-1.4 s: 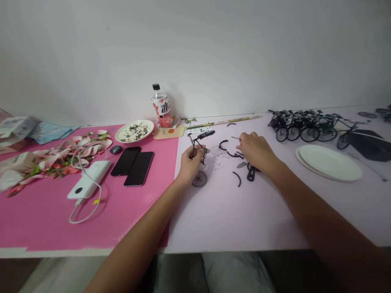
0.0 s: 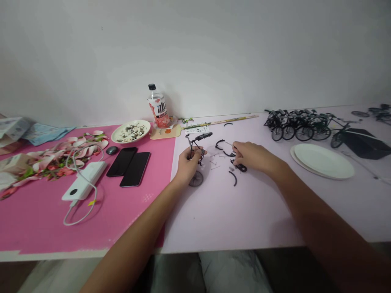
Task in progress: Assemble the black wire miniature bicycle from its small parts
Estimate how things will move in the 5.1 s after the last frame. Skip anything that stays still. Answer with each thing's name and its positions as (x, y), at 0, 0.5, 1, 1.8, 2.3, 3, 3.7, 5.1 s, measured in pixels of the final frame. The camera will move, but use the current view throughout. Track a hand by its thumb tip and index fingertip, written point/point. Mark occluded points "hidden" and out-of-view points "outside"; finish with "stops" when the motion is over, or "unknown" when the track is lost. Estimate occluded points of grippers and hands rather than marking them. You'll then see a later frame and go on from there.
small thin screwdriver: (230, 144) (228, 144) hidden hidden hidden (225, 146) (229, 145) (217, 152)
black miniature chain guard: (241, 167) (215, 149) (204, 159) (206, 159) (207, 159) (209, 159) (211, 157) (206, 150)
left hand: (202, 149)/(202, 150) (203, 150)/(203, 150) (203, 150)/(202, 149) (205, 153)/(205, 154) (208, 157)/(206, 153) (212, 165)/(210, 151) (216, 162)/(211, 153) (211, 155)/(203, 148)
right hand: (239, 162)/(240, 157) (218, 151)/(228, 153) (205, 166)/(213, 165) (203, 169)/(210, 162) (203, 168)/(208, 157) (213, 151)/(223, 154) (214, 148)/(227, 151) (219, 164)/(221, 162)

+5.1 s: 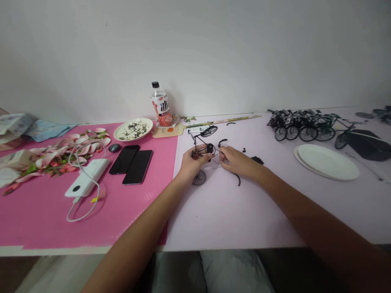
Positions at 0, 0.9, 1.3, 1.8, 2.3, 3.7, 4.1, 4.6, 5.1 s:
small thin screwdriver: (220, 151) (220, 148) (220, 148) (230, 148) (234, 143) (232, 142) (230, 143) (230, 142) (222, 151)
right hand: (222, 163)/(224, 161) (222, 160)/(224, 160) (222, 156)/(226, 156) (216, 153)/(228, 155) (214, 153)/(230, 148) (214, 155)/(230, 148) (214, 155)/(229, 150) (224, 142)/(226, 149) (217, 151)/(219, 153)

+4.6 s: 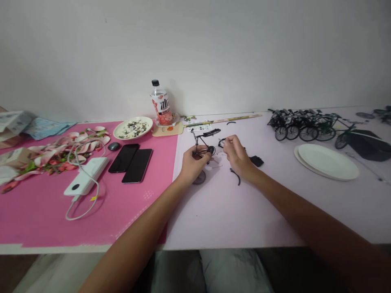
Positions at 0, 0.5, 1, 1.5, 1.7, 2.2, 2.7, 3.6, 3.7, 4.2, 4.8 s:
small thin screwdriver: (230, 141) (222, 150) (218, 151) stops
right hand: (224, 141)/(226, 148) (217, 150)/(219, 152) (215, 151)/(218, 154) (214, 154)/(217, 154) (216, 155)/(217, 154) (216, 155)/(216, 154) (216, 154)/(219, 155) (216, 154)/(220, 155) (215, 154)/(220, 156) stops

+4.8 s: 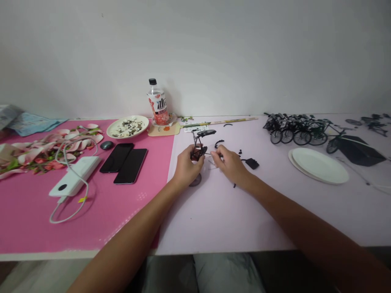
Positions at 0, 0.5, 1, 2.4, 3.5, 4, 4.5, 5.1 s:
small thin screwdriver: (214, 155) (213, 156) (212, 157) (240, 137) (229, 147) (224, 149) (221, 151) (220, 152)
black miniature chain guard: (203, 151) (201, 149) (200, 149) (205, 151) (210, 157) stops
left hand: (204, 156)/(202, 147) (203, 154)/(200, 146) (202, 155)/(200, 146) (207, 154)/(203, 149) (214, 161)/(209, 151) (214, 160)/(209, 153) (214, 163)/(209, 156) (214, 163)/(210, 156)
right hand: (211, 154)/(219, 159) (211, 157)/(214, 159) (209, 157)/(214, 161) (233, 146)/(239, 145) (212, 149)/(227, 151) (212, 150)/(223, 154) (212, 154)/(221, 158) (212, 154)/(220, 159)

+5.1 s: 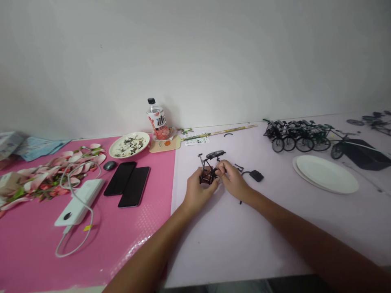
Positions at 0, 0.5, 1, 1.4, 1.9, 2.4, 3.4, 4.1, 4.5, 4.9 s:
small thin screwdriver: (224, 167) (223, 167) (238, 154) (232, 161) (230, 163) (230, 164) (230, 161) (229, 162) (229, 162) (224, 168)
right hand: (216, 170)/(224, 174) (216, 169)/(225, 174) (229, 158)/(236, 161) (228, 172)/(233, 169) (228, 170)/(231, 170) (221, 166)/(228, 170) (215, 169)/(228, 163) (216, 169)/(228, 165) (215, 168)/(228, 165) (221, 159)/(225, 170)

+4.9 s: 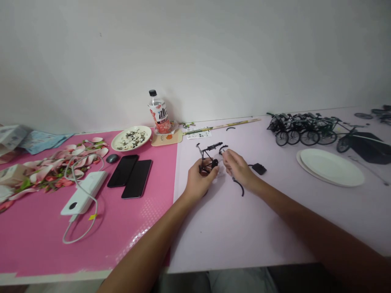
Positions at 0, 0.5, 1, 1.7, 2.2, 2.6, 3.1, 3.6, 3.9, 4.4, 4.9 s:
right hand: (224, 151)/(227, 163) (220, 156)/(218, 158) (219, 158)/(219, 161) stops

